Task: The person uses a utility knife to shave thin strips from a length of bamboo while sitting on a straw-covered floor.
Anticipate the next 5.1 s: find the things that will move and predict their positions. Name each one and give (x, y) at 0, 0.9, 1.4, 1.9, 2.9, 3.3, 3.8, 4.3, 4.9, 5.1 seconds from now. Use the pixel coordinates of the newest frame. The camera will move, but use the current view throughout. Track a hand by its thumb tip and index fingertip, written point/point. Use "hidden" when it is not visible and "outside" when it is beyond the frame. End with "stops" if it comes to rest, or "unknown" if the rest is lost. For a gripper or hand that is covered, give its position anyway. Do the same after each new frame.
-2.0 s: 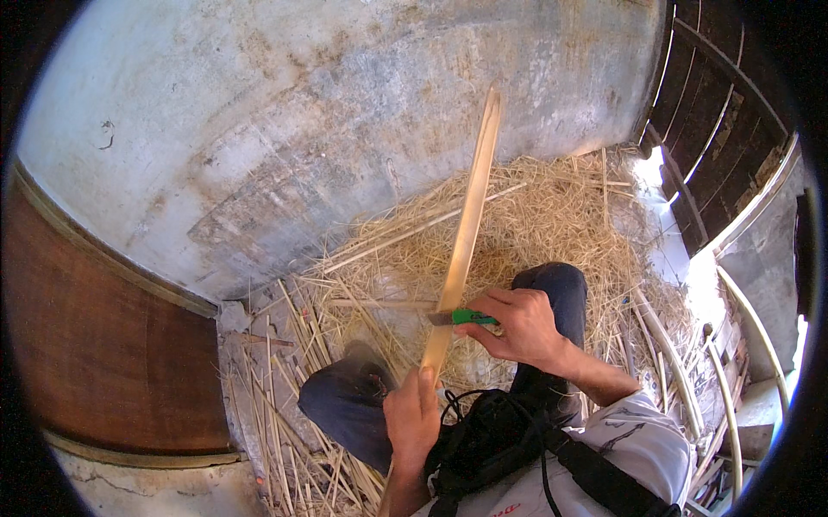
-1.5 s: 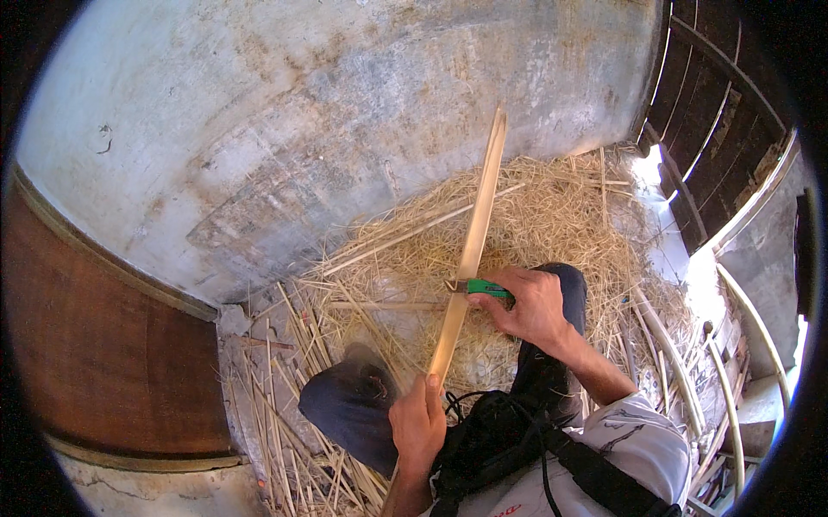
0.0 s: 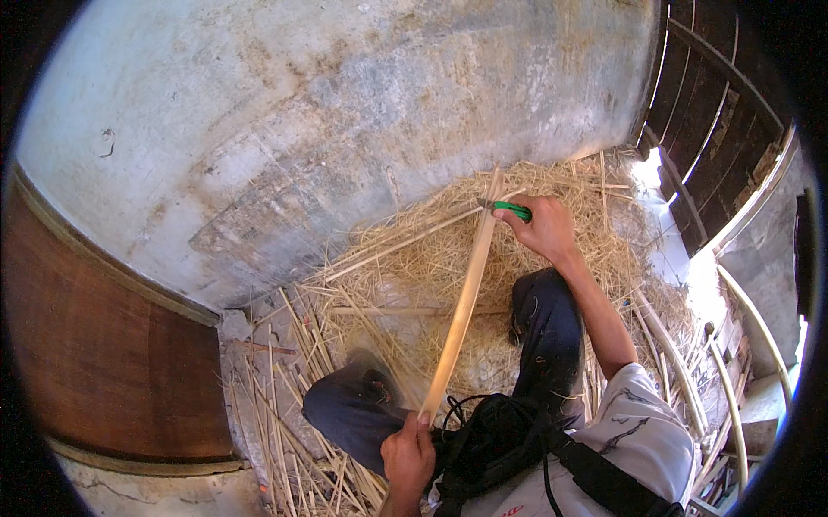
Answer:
long split bamboo strip: (466, 304) (398, 322) (362, 317) (389, 280) (366, 274) (327, 257) (383, 312) (395, 327) (377, 341) (356, 331)
green utility knife: (510, 209) (569, 174) (496, 232) (487, 220) (472, 267) (468, 260) (474, 232) (460, 252) (456, 268) (451, 294)
left hand: (424, 416)/(422, 426) (385, 434)/(390, 447) (340, 385)/(332, 377) (331, 335)/(331, 323) (326, 310)/(320, 306) (337, 304)/(341, 283) (390, 343)/(394, 325) (393, 330)/(383, 316) (378, 337)/(373, 339) (362, 326)/(358, 326)
right hand: (499, 213)/(510, 206) (555, 170)/(560, 178) (482, 240)/(476, 222) (471, 222)/(473, 193) (460, 275)/(457, 264) (453, 265)/(449, 254) (461, 242)/(464, 230) (451, 264)/(453, 249) (447, 285)/(443, 264) (443, 307)/(438, 293)

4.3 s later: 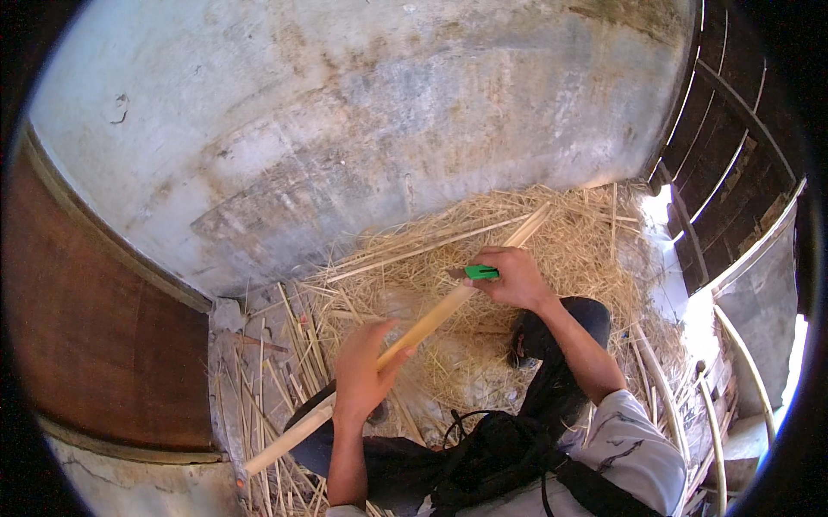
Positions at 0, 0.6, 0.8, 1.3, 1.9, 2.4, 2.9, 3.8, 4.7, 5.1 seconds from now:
long split bamboo strip: (408, 343) (388, 355) (367, 343) (359, 236) (447, 146) (472, 152) (477, 171) (428, 191) (420, 195) (418, 197)
green utility knife: (480, 273) (477, 289) (468, 315) (463, 295) (479, 250) (494, 246) (511, 229) (480, 357) (478, 349) (476, 346)
left hand: (406, 346)/(397, 331) (389, 351)/(383, 352) (375, 339)/(370, 338) (365, 295)/(323, 265) (435, 317)/(445, 316) (442, 332)/(443, 328) (444, 364)/(448, 371) (445, 382)/(450, 385) (438, 396)/(437, 396) (434, 402)/(430, 404)
right hand: (470, 283)/(473, 269) (467, 306)/(463, 283) (459, 327)/(455, 312) (442, 311)/(441, 301) (448, 259)/(447, 251) (460, 252)/(460, 242) (481, 232)/(477, 222) (476, 372)/(472, 341) (472, 363)/(472, 336) (470, 360)/(470, 331)

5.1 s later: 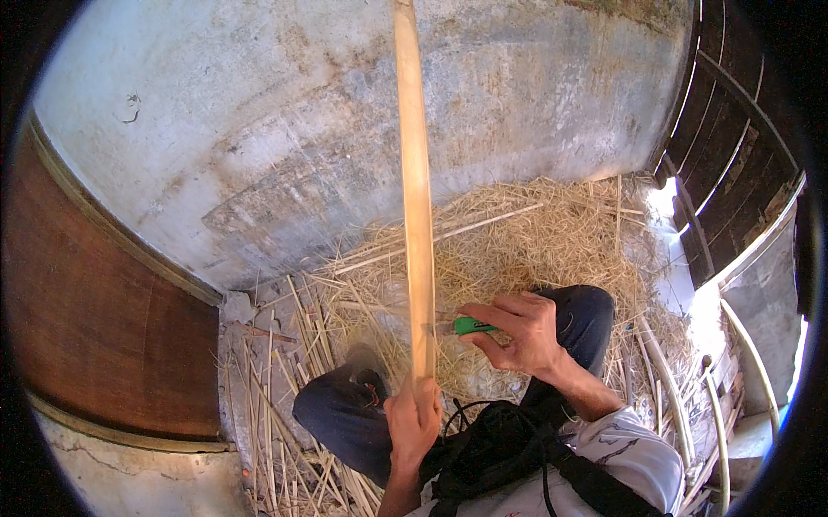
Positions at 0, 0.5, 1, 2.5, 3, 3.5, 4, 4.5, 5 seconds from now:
long split bamboo strip: (417, 184) (479, 196) (465, 193) (381, 193) (418, 191) (425, 197) (435, 201) (467, 200) (462, 197)
green utility knife: (471, 324) (533, 232) (495, 325) (522, 302) (474, 339) (471, 316) (482, 294) (514, 284) (490, 301)
left hand: (431, 380)/(429, 384) (448, 405)/(446, 409) (443, 393)/(430, 375) (411, 368)/(425, 375) (434, 372)/(445, 382) (436, 391)/(448, 401) (438, 398)/(445, 408) (443, 402)/(443, 411) (440, 384)/(436, 367)
right hand: (466, 339)/(465, 310) (526, 241)/(516, 239) (464, 343)/(461, 335) (501, 317)/(510, 284) (468, 356)/(471, 330) (467, 330)/(474, 305) (484, 290)/(495, 270) (493, 281)/(474, 283) (455, 316)/(458, 304)

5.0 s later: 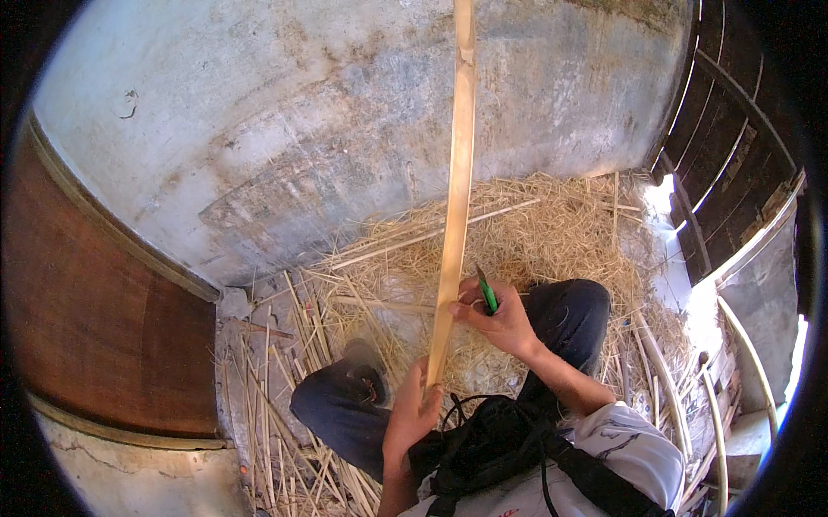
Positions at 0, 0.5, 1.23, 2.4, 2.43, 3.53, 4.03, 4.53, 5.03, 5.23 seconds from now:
long split bamboo strip: (459, 191) (455, 189) (502, 195) (428, 196) (428, 196) (469, 205) (432, 212) (413, 208) (432, 214) (435, 214)
green utility knife: (488, 295) (485, 305) (520, 287) (464, 335) (464, 335) (493, 319) (466, 328) (464, 347) stops
left hand: (438, 378)/(433, 362) (437, 360)/(438, 367) (446, 367)/(442, 362) (433, 366)/(430, 368) (433, 367)/(431, 369) (444, 383)/(439, 383) (434, 359)/(437, 369) (419, 359)/(433, 372) (416, 361)/(437, 386) (417, 361)/(437, 385)
right hand: (452, 310)/(455, 298) (455, 333)/(449, 305) (496, 310)/(482, 270) (457, 349)/(456, 321) (457, 348)/(456, 320) (458, 333)/(452, 322) (442, 339)/(442, 316) (454, 363)/(451, 338) stops

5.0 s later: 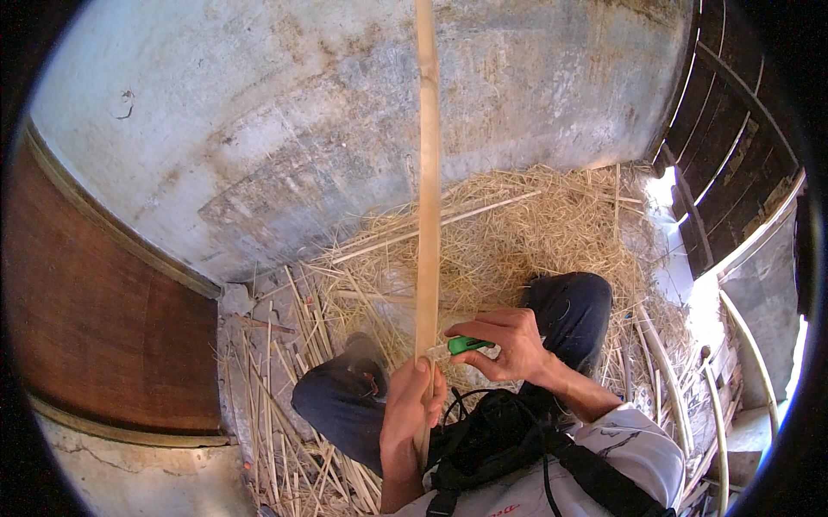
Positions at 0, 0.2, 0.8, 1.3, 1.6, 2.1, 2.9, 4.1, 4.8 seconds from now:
long split bamboo strip: (430, 207) (432, 207) (459, 221) (455, 230) (478, 242) (441, 230) (456, 208) (448, 217) (450, 219)
green utility knife: (466, 344) (466, 342) (494, 284) (497, 255) (528, 194) (512, 239) (475, 335) (472, 338) (476, 326)
left hand: (416, 356)/(437, 380) (416, 355)/(437, 380) (424, 380)/(438, 414) (417, 390)/(430, 421) (422, 407)/(428, 433) (417, 390)/(424, 402) (437, 362)/(429, 367) (430, 378)/(436, 395) (431, 381)/(435, 395)
right hand: (457, 359)/(452, 334) (456, 358)/(456, 332) (475, 302)/(479, 276) (480, 268)/(482, 246) (511, 195)/(514, 188) (499, 242)/(502, 230) (465, 353)/(471, 327) (464, 355)/(471, 329) (463, 344)/(474, 319)

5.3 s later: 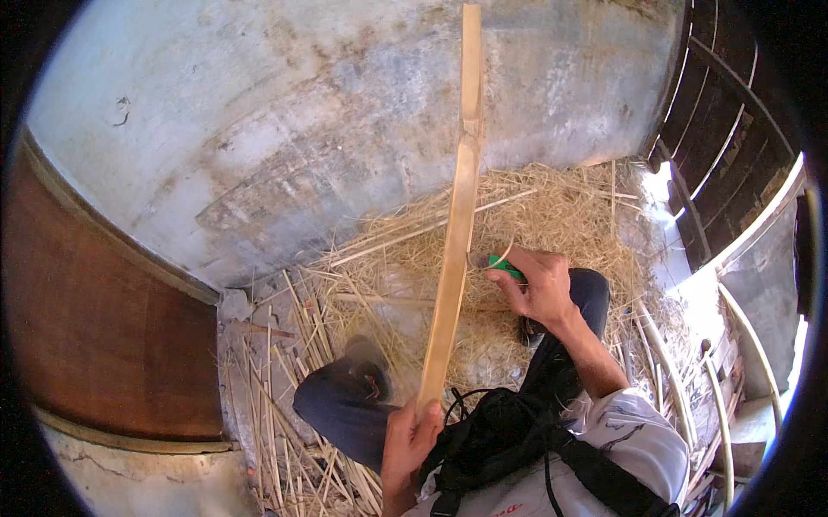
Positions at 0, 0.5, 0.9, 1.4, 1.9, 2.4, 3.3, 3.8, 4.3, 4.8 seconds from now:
long split bamboo strip: (458, 239) (457, 249) (456, 251) (456, 249) (462, 238) (478, 241) (418, 249) (450, 242) (454, 245) (474, 247)
green utility knife: (503, 266) (507, 240) (506, 216) (504, 219) (514, 232) (514, 237) (541, 219) (509, 232) stops
left hand: (435, 401)/(438, 410) (428, 415)/(429, 418) (425, 421)/(426, 428) (425, 417)/(427, 429) (440, 377)/(447, 351) (447, 371)/(450, 379) (415, 387)/(417, 395) (431, 383)/(428, 380) (436, 388)/(436, 389) (441, 391)/(446, 400)
right hand: (489, 274)/(494, 257) (490, 248)/(496, 234) (493, 221)/(497, 211) (490, 225)/(496, 212) (494, 243)/(500, 223) (493, 248)/(506, 234) (526, 223)/(528, 220) (467, 245)/(470, 234) (472, 242)/(470, 246) (489, 244)/(490, 253)

